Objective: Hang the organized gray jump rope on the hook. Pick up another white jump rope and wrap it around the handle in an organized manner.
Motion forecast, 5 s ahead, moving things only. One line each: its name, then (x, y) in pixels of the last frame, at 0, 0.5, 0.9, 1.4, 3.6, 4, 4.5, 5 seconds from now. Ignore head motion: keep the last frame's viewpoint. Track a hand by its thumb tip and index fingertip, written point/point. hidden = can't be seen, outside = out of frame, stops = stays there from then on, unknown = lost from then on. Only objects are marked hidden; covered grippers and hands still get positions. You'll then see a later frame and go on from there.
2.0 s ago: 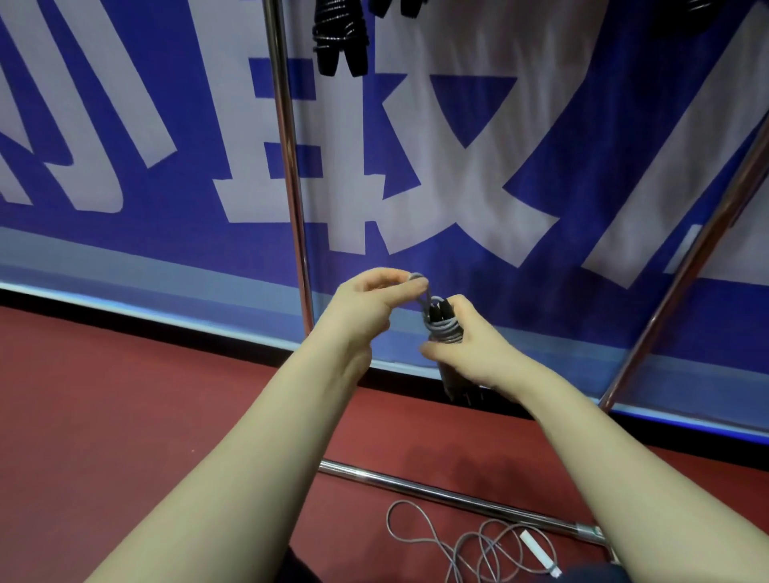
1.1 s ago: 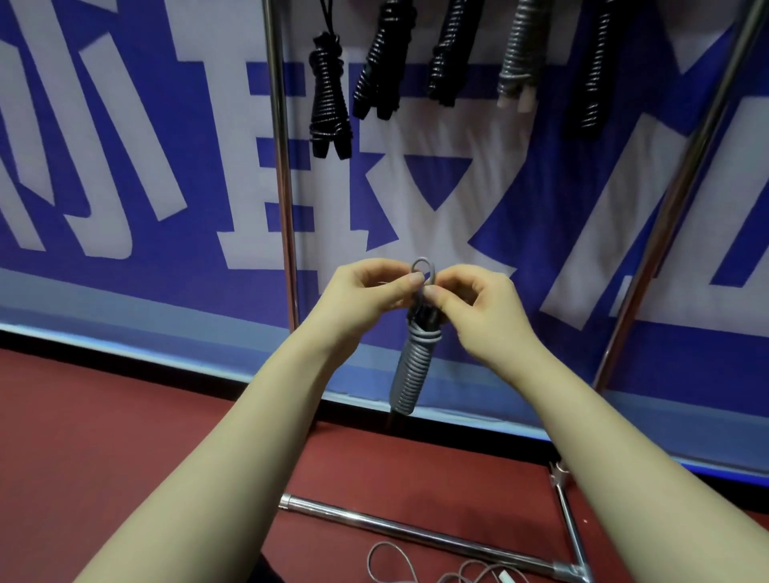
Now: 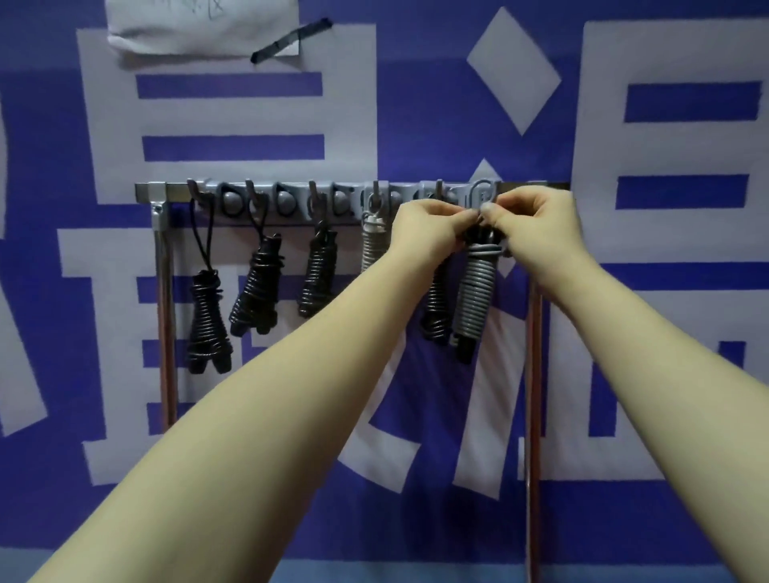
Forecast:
gray jump rope with black handles: (476, 288) (491, 279) (493, 282) (481, 292) hidden hidden hidden hidden
left hand: (474, 220)/(472, 224) (481, 223)/(473, 228) (465, 268)/(462, 262) (381, 475)/(373, 431) outside outside (263, 455)/(244, 453) (269, 536)/(281, 532)
right hand: (481, 206)/(480, 209) (490, 215)/(491, 213) (493, 262)/(497, 234) (433, 465)/(433, 430) outside outside (375, 475)/(376, 489) (276, 575)/(273, 566)

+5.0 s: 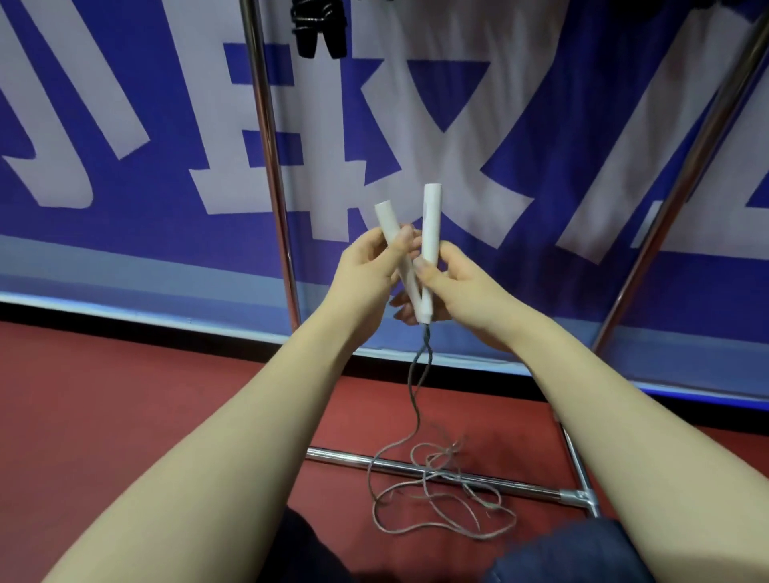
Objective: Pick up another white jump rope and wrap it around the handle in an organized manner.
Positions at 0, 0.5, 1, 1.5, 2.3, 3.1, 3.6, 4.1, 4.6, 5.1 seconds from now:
jump rope with white handles: (418, 264) (421, 275) (425, 276) (425, 268) (445, 269) (475, 286) (514, 284) (515, 276) (493, 269) (480, 278)
left hand: (406, 228)/(414, 231) (417, 238)/(431, 238) (423, 239)/(430, 242) (420, 225)/(437, 234) (439, 262)/(422, 295) (462, 249)/(422, 293) (439, 273)/(450, 284) (496, 318)/(479, 321) (499, 320)/(473, 313) (453, 314)/(446, 318)
right hand: (412, 262)/(405, 260) (416, 279)/(407, 278) (417, 284)/(408, 300) (420, 274)/(408, 280) (467, 247)/(450, 277) (449, 285)/(479, 306) (480, 249)/(493, 268) (488, 247)/(499, 263) (474, 243)/(470, 260) (454, 258)/(443, 278)

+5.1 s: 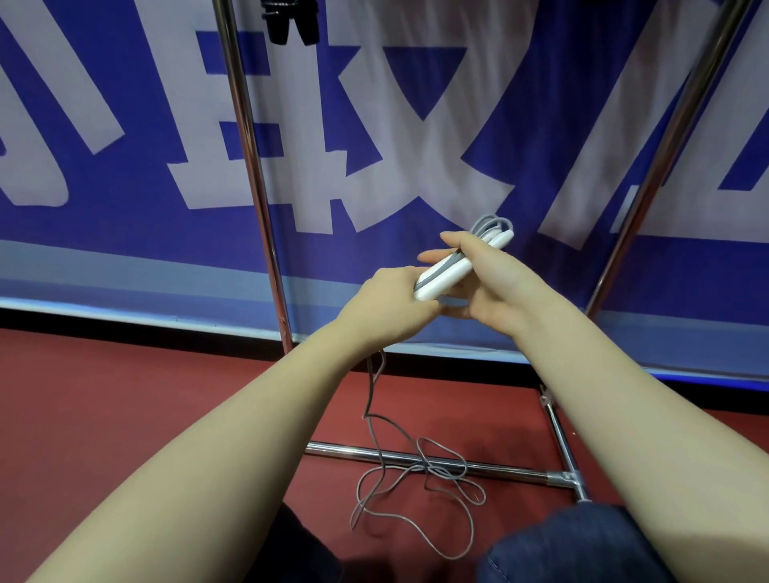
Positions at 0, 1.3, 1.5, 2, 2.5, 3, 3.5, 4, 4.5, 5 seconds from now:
jump rope with white handles: (459, 263) (443, 293) (457, 285) (451, 276) (456, 263) (458, 259) (490, 250) (452, 342) (439, 385) (447, 286)
left hand: (434, 300)/(426, 304) (424, 314)/(427, 273) (434, 262)/(432, 294) (420, 247)/(411, 278) (413, 245)/(423, 249) (418, 251)/(443, 255) (435, 276)/(425, 308) (414, 321)/(432, 321) (416, 363)/(420, 368) (437, 282)/(418, 293)
right hand: (433, 244)/(422, 265) (450, 312)/(459, 311) (458, 307)/(472, 308) (444, 304)/(464, 303) (440, 297)/(466, 291) (441, 294)/(460, 289) (489, 279)/(497, 278) (463, 348)/(464, 339) (450, 395)/(459, 387) (433, 340)/(467, 329)

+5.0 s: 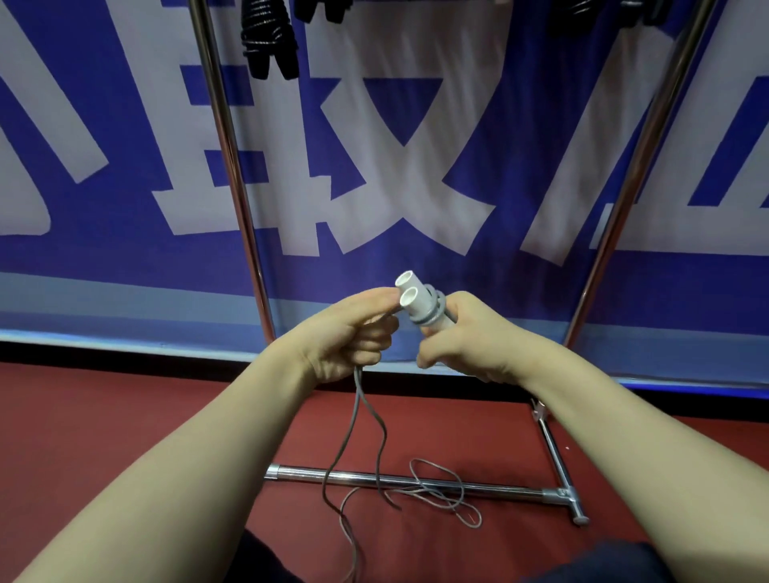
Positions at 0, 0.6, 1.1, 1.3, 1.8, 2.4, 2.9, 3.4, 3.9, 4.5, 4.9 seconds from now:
jump rope with white handles: (429, 310) (416, 313) (407, 303) (405, 303) (440, 276) (417, 364) (404, 429) (411, 325) (429, 271) (398, 316) (432, 280)
left hand: (419, 306)/(401, 318) (355, 307)/(376, 307) (369, 299)/(375, 288) (387, 299)/(384, 321) (412, 283)/(414, 307) (422, 372)/(382, 381) (398, 403)/(383, 405) (423, 315)/(435, 336) (405, 290)/(418, 284) (384, 291)/(393, 295) (415, 293)/(419, 318)
right hand: (418, 363)/(450, 352) (414, 357)/(437, 335) (399, 346)/(432, 328) (397, 344)/(430, 330) (435, 308)/(446, 306) (434, 369)/(430, 359) (428, 417)/(433, 416) (393, 345)/(427, 348) (416, 315)/(433, 300) (408, 362)/(426, 340) (427, 325)/(434, 324)

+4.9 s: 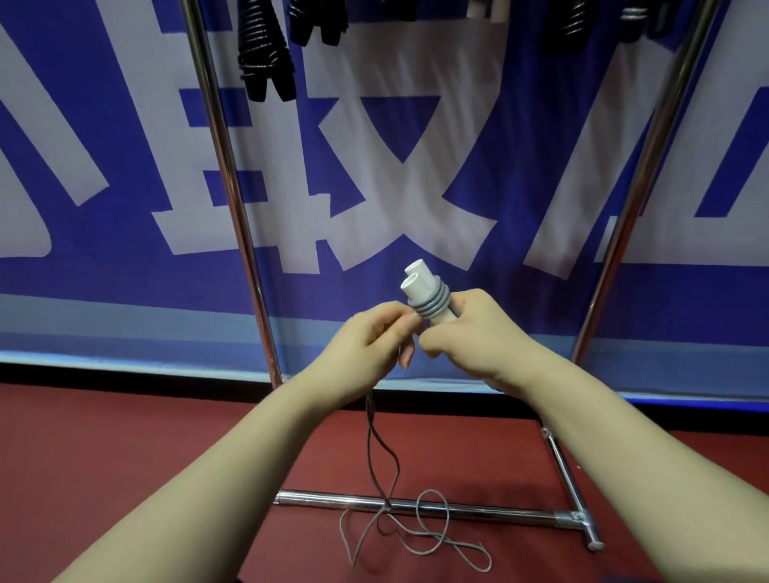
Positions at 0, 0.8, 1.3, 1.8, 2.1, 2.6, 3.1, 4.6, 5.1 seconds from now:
jump rope with white handles: (434, 302) (417, 306) (438, 286) (434, 302) (420, 307) (397, 294) (412, 303) (496, 249) (517, 242)
left hand: (417, 315)/(421, 341) (408, 290)/(415, 323) (409, 292)/(413, 290) (397, 309)/(411, 327) (390, 327)/(402, 342) (393, 289)/(393, 315) (388, 282)/(393, 318) (415, 388)/(407, 407) (403, 367)/(409, 381)
right hand: (430, 348)/(437, 350) (401, 339)/(418, 329) (413, 304)/(414, 294) (418, 328)/(424, 317) (419, 328)/(429, 318) (401, 324)/(415, 307) (396, 288)/(382, 300) (483, 235)/(471, 230) (502, 230)/(494, 224)

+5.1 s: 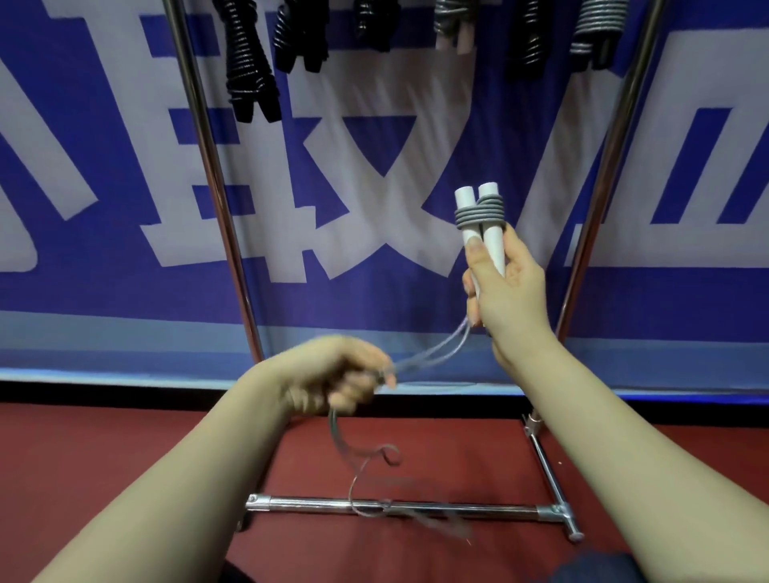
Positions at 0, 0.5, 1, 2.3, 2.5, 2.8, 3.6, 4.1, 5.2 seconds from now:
jump rope with white handles: (484, 249) (479, 248) (414, 286) (519, 259) (514, 256) (454, 274) (400, 308) (398, 297) (392, 322)
left hand: (386, 367)/(391, 379) (372, 350)/(336, 393) (420, 328)/(416, 309) (401, 348)/(353, 383) (370, 332)/(385, 347) (342, 443)/(360, 395) (369, 314)/(385, 324) (385, 294)/(392, 323) (373, 302)/(374, 328)
right hand: (471, 238)/(465, 233) (462, 236)/(453, 235) (400, 269)/(391, 285) (512, 243)/(505, 248) (506, 243)/(497, 255) (444, 258)/(435, 267) (393, 300)/(387, 326) (394, 302)/(409, 309) (378, 315)/(386, 350)

